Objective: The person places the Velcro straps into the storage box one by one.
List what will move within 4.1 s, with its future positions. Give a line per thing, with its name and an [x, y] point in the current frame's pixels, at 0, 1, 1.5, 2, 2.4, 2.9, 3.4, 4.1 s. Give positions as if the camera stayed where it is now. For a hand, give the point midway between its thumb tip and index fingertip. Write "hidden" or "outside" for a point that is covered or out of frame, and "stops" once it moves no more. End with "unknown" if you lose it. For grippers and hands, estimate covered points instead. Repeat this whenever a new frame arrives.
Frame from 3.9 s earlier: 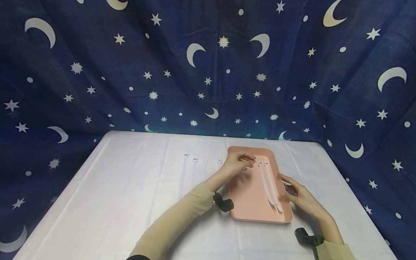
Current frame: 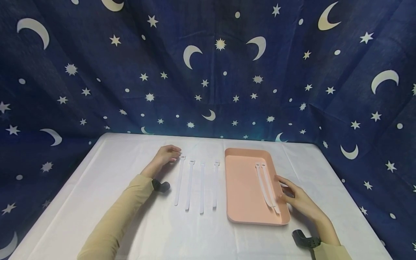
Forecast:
white Velcro strap: [180, 181] [180, 181] [179, 182] [176, 181] [175, 181] [173, 183] [169, 186] [161, 187]

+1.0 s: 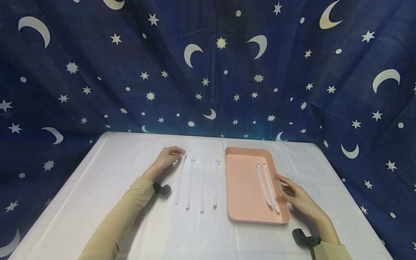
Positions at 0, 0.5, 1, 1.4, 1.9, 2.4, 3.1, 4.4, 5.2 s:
white Velcro strap: [180, 180] [180, 179] [178, 179] [178, 178] [177, 179] [175, 181] [172, 180] [173, 188] [207, 200]
small thin white stick: hidden [176, 154] [176, 153] [176, 153] [178, 154] [175, 153] [175, 152] [184, 155] [207, 167]
left hand: [183, 154] [181, 154] [181, 152] [182, 152] [184, 154] [181, 153] [181, 152] [192, 156] [215, 168]

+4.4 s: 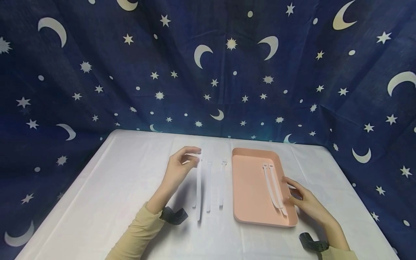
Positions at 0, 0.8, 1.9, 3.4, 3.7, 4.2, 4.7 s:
white Velcro strap: [199, 186] [220, 200] [252, 195] [263, 184] [264, 187] stops
small thin white stick: [192, 155] [215, 167] [248, 162] [256, 157] [257, 158] [256, 160] hidden
left hand: [200, 156] [222, 168] [256, 164] [263, 158] [263, 160] [261, 162] [261, 164]

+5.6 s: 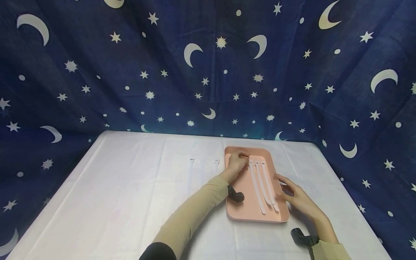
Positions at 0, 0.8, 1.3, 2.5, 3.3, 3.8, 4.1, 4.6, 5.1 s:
left hand: [251, 159] [252, 155] [252, 156] [234, 166] [219, 167] [206, 161] [200, 159] [189, 156] [186, 155]

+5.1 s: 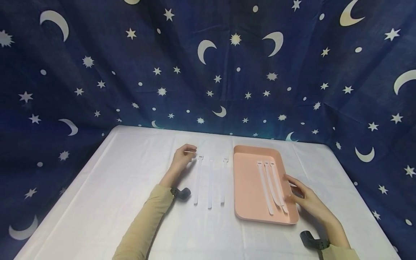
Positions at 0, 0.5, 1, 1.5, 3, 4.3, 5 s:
small thin white stick: [190, 152] [193, 153] [195, 154] [197, 156] [197, 151] [198, 149] [198, 148]
left hand: [196, 152] [199, 153] [202, 157] [201, 156] [202, 153] [204, 150] [204, 150]

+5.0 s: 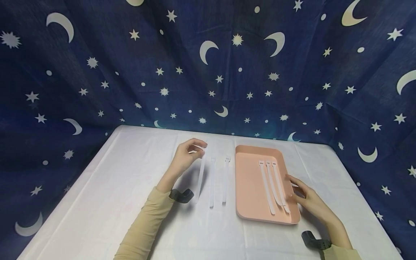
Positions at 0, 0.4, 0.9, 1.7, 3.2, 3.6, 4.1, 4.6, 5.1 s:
white Velcro strap: [202, 176] [200, 177] [209, 180] [227, 192] [258, 188] stops
small thin white stick: [200, 147] [197, 143] [200, 144] [218, 159] [250, 157] [252, 155] [255, 155] stops
left hand: [206, 149] [204, 146] [207, 146] [224, 159] [259, 159] [261, 158] [262, 159] stops

